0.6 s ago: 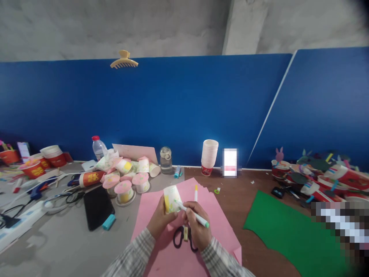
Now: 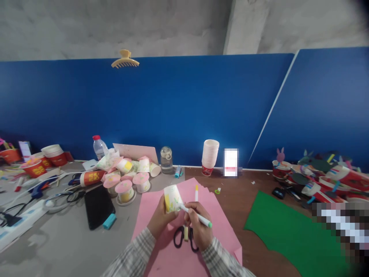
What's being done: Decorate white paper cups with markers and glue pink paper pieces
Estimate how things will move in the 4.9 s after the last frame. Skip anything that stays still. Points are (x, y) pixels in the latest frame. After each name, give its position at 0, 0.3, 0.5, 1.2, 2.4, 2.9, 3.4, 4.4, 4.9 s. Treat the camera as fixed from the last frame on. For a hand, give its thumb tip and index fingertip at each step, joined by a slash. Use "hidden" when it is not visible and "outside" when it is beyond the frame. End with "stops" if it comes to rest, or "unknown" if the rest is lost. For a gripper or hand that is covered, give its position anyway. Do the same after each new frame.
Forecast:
white marker with green end: (196, 215) (194, 216) (192, 217) (189, 217) (191, 216) (192, 216) (193, 216) (199, 207) (196, 206)
right hand: (190, 209)/(185, 208) (188, 211)/(183, 209) (186, 212)/(182, 210) (184, 214)/(179, 212) (185, 211)/(181, 209) (186, 210)/(183, 208) (187, 210)/(183, 208) (192, 206)/(193, 193) (189, 208)/(191, 193)

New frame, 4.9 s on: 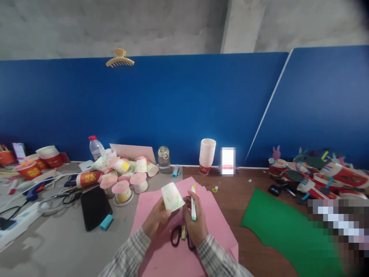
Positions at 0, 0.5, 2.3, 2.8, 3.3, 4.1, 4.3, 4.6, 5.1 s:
white marker with green end: (193, 205) (192, 209) (191, 215) stops
right hand: (186, 207)/(188, 192) (186, 212)/(185, 197) (186, 210)/(181, 206) stops

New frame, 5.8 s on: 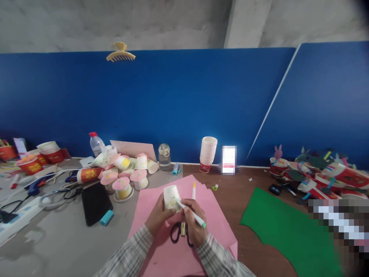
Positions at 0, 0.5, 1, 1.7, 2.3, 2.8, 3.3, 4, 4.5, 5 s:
right hand: (186, 207)/(181, 205) (186, 207)/(181, 204) (185, 208)/(180, 204) (186, 208)/(181, 204) (185, 208)/(181, 204) (185, 208)/(181, 203) (185, 208)/(180, 204) (186, 207)/(181, 204) (187, 207)/(182, 204) (191, 203)/(187, 192)

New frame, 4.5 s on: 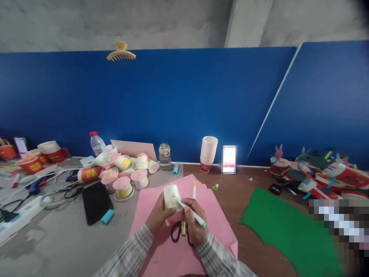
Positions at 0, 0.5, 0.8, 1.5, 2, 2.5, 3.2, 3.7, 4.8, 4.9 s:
left hand: (177, 209)/(173, 193) (173, 207)/(172, 188) (173, 205)/(173, 190) (171, 203)/(172, 190) (169, 202)/(173, 191) (168, 202)/(171, 190) (169, 203)/(172, 192) (175, 205)/(171, 190) (175, 204)/(170, 186) (175, 204)/(169, 187)
right hand: (187, 206)/(182, 203) (192, 202)/(188, 191) (187, 208)/(184, 196) (187, 209)/(184, 198) (188, 207)/(188, 194) (189, 207)/(189, 194) (188, 207)/(188, 194) (185, 210)/(184, 197) (186, 204)/(188, 191) (186, 204)/(188, 190)

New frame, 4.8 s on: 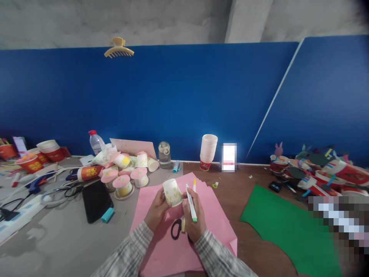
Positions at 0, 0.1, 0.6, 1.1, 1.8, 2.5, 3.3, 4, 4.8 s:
white marker with green end: (191, 204) (191, 204) (191, 204) (190, 205) (193, 217) (191, 218) (191, 217) (193, 215) (196, 208)
right hand: (186, 202)/(187, 189) (185, 202)/(188, 188) (186, 202)/(187, 189) (185, 202)/(186, 190) (185, 208)/(181, 202) (182, 208)/(176, 205) (183, 208)/(177, 206) (185, 207)/(181, 201) (189, 203)/(190, 190)

